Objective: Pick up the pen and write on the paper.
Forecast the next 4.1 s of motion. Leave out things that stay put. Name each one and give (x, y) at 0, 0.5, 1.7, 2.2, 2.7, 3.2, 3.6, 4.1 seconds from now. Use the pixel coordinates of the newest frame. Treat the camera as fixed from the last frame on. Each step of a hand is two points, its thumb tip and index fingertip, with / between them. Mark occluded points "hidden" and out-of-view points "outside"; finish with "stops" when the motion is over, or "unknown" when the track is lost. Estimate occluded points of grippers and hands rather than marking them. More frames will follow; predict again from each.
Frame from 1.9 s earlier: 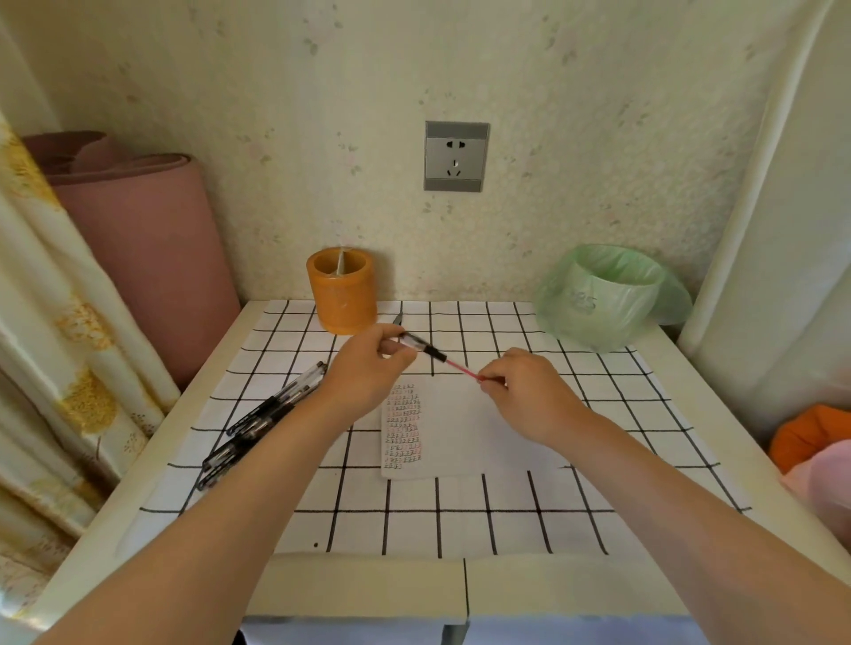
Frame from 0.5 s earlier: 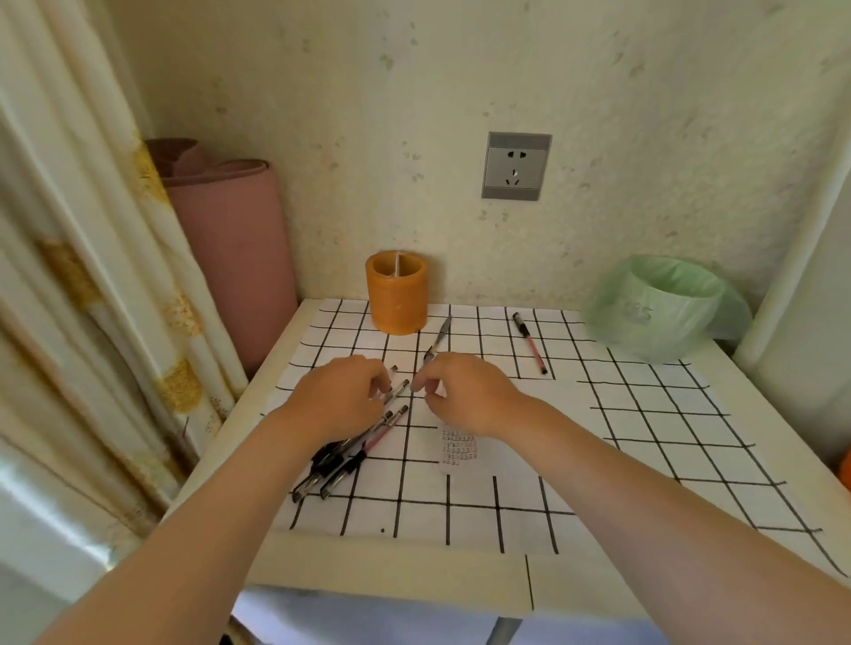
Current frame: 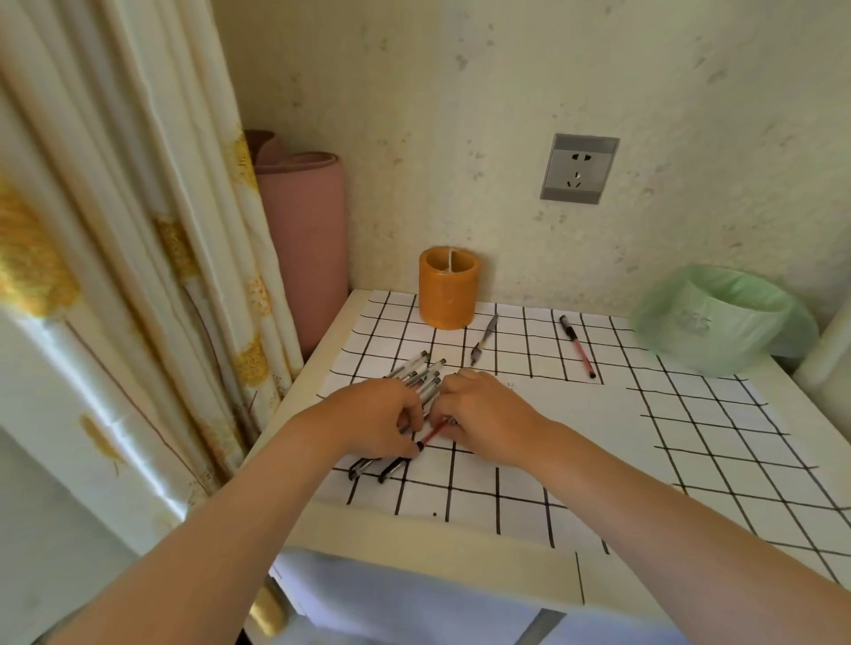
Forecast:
red pen with black grip: (422, 442) (482, 401) (554, 409) (562, 419) (564, 420) (571, 445) stops
left hand: (419, 449)/(421, 430) (461, 405)/(457, 407) (490, 403)/(490, 398) (493, 422)/(503, 402) (496, 433)/(512, 396) (512, 437)/(514, 391) stops
right hand: (435, 430)/(434, 424) (496, 405)/(470, 391) (550, 412)/(538, 405) (540, 430)/(513, 403) (522, 446)/(521, 438) (522, 455)/(530, 450) stops

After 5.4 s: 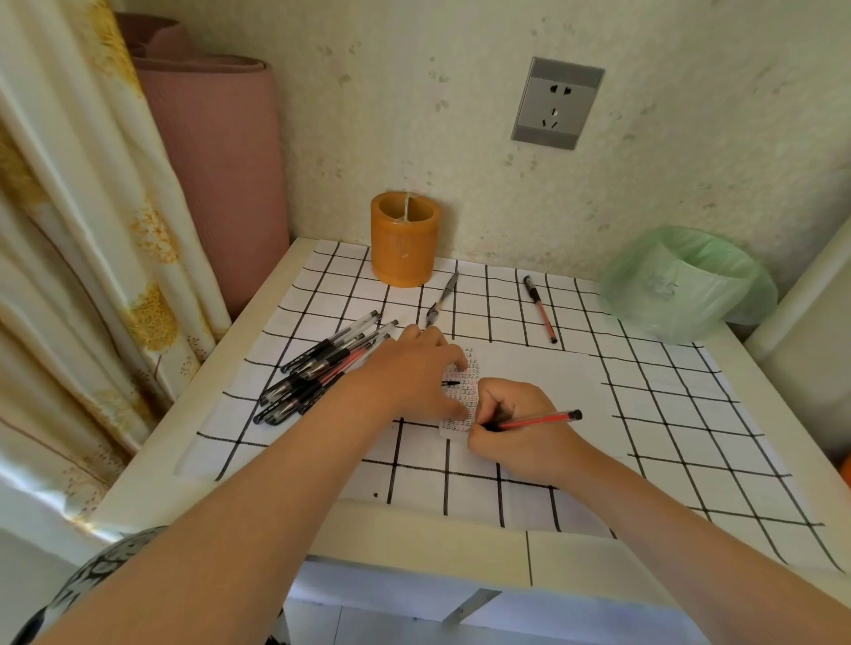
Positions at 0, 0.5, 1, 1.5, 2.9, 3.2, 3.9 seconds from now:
red pen with black grip: (524, 422) (547, 379) (527, 356) (527, 370) (560, 302) (587, 299) (569, 309)
pen cap with black clip: (451, 383) (445, 383) (451, 367) (465, 374) hidden hidden hidden
left hand: (469, 409)/(470, 358) (452, 393)/(458, 358) (440, 357)/(444, 361) (456, 364)/(463, 369) (484, 324)/(469, 285) (515, 381)/(512, 337) (480, 361)/(478, 327)
right hand: (477, 433)/(486, 428) (499, 377)/(484, 360) (506, 360)/(503, 331) (495, 372)/(479, 362) (562, 333)/(549, 331) (587, 328)/(579, 330) (510, 316)/(499, 310)

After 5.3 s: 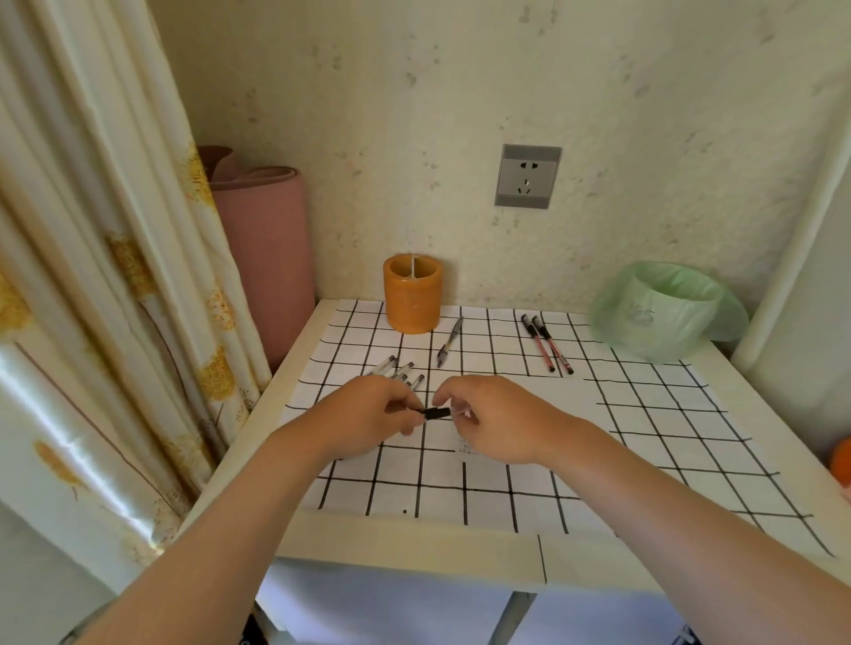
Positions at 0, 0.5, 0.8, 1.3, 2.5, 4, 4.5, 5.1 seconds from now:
clear pen with black grip: (448, 412) (505, 403) (501, 405) (509, 406) (536, 426) (535, 437) stops
left hand: (421, 416)/(421, 424) (486, 405)/(485, 399) (481, 411)/(480, 404) (462, 403)/(461, 396) (480, 433)/(476, 393) stops
right hand: (453, 411)/(434, 400) (489, 405)/(494, 414) (482, 403)/(483, 406) (485, 410)/(478, 385) (488, 442)/(493, 439) (491, 452)/(501, 449) stops

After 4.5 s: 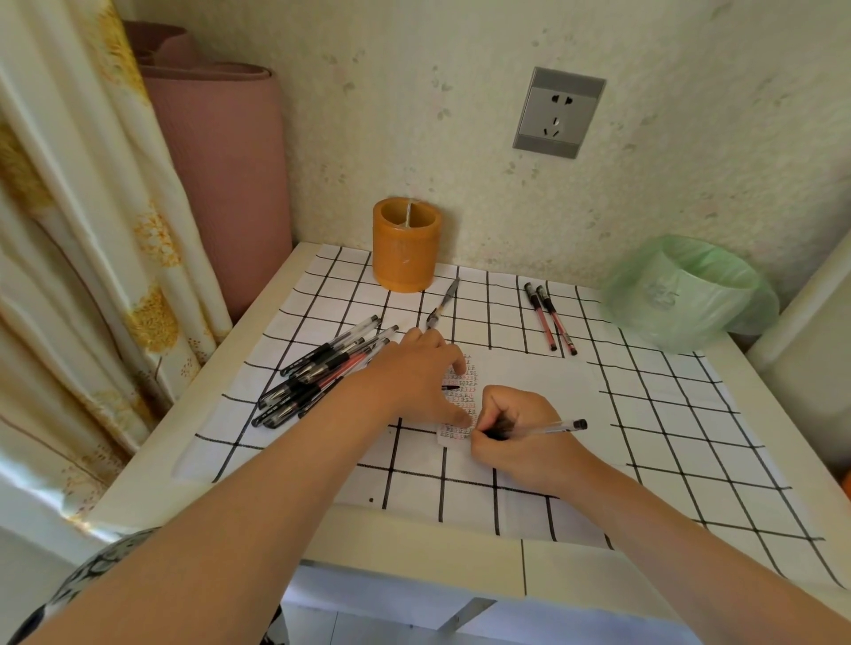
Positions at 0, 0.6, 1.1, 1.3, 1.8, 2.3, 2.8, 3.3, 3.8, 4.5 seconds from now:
clear pen with black grip: (531, 430) (530, 428) (551, 374) (520, 382) (512, 377) (497, 391) (505, 417) (507, 428) (445, 340) (458, 293)
left hand: (472, 420)/(467, 367) (472, 420)/(467, 366) (438, 402)/(443, 384) (443, 391)/(442, 385) (450, 369)/(458, 379) (476, 389)/(474, 406) (506, 416)/(495, 432) (512, 425)/(502, 438) (421, 308)/(421, 301) (366, 392)/(374, 350)
right hand: (476, 439)/(487, 437) (479, 440)/(492, 436) (510, 374)/(495, 356) (528, 358)/(504, 331) (509, 377)/(497, 367) (494, 390)/(481, 383) (474, 431)/(536, 431) (478, 430)/(537, 438) (487, 370)/(481, 378) (464, 322)/(471, 325)

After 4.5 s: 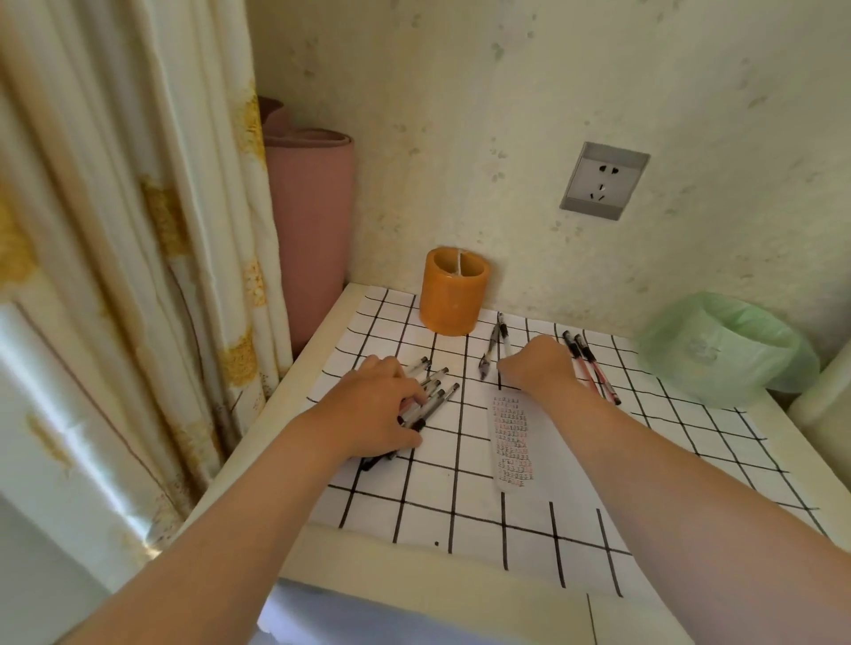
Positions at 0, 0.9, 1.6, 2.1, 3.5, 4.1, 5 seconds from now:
black gel pen: hidden (426, 429) (523, 411) (539, 425) (604, 432) (593, 471) (592, 475)
left hand: (425, 433)/(430, 391) (412, 448)/(407, 432) (492, 407)/(493, 401) (529, 422)/(526, 415) (513, 447)/(520, 413) (529, 461)/(527, 414) (529, 462)/(526, 412)
right hand: (511, 367)/(520, 371) (432, 423)/(425, 417) (523, 415)/(516, 398) (527, 419)/(525, 427) (556, 430)/(540, 439) (540, 481)/(554, 479) (538, 484)/(552, 481)

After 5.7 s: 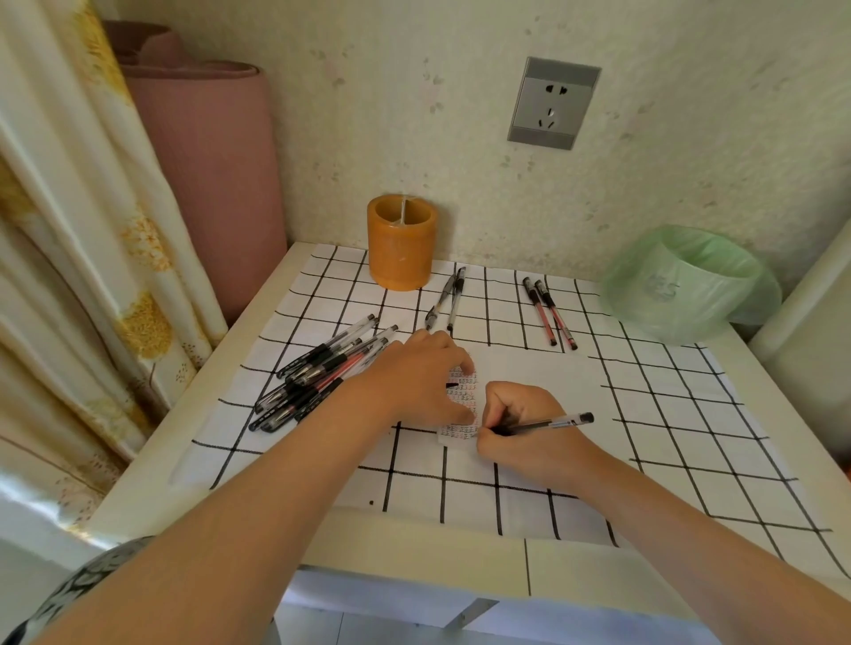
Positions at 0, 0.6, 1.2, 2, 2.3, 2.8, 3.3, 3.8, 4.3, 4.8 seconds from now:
black gel pen: (535, 426) (534, 429) (547, 369) (516, 380) (513, 384) (513, 413) (487, 372) (482, 299) (459, 292) (448, 292)
left hand: (475, 414)/(476, 365) (475, 414)/(476, 365) (451, 395)/(453, 372) (452, 363)/(456, 369) (460, 371)/(468, 378) (499, 418)/(484, 427) (455, 360)/(445, 376) (395, 341)/(395, 320) (361, 369)/(370, 345) (338, 365)/(342, 343)
right hand: (481, 438)/(494, 434) (482, 443)/(494, 437) (514, 371)/(498, 338) (498, 377)/(485, 369) (492, 383)/(477, 374) (450, 435)/(520, 430) (468, 388)/(466, 369) (502, 332)/(493, 330) (474, 314)/(476, 319) (390, 328)/(367, 316)

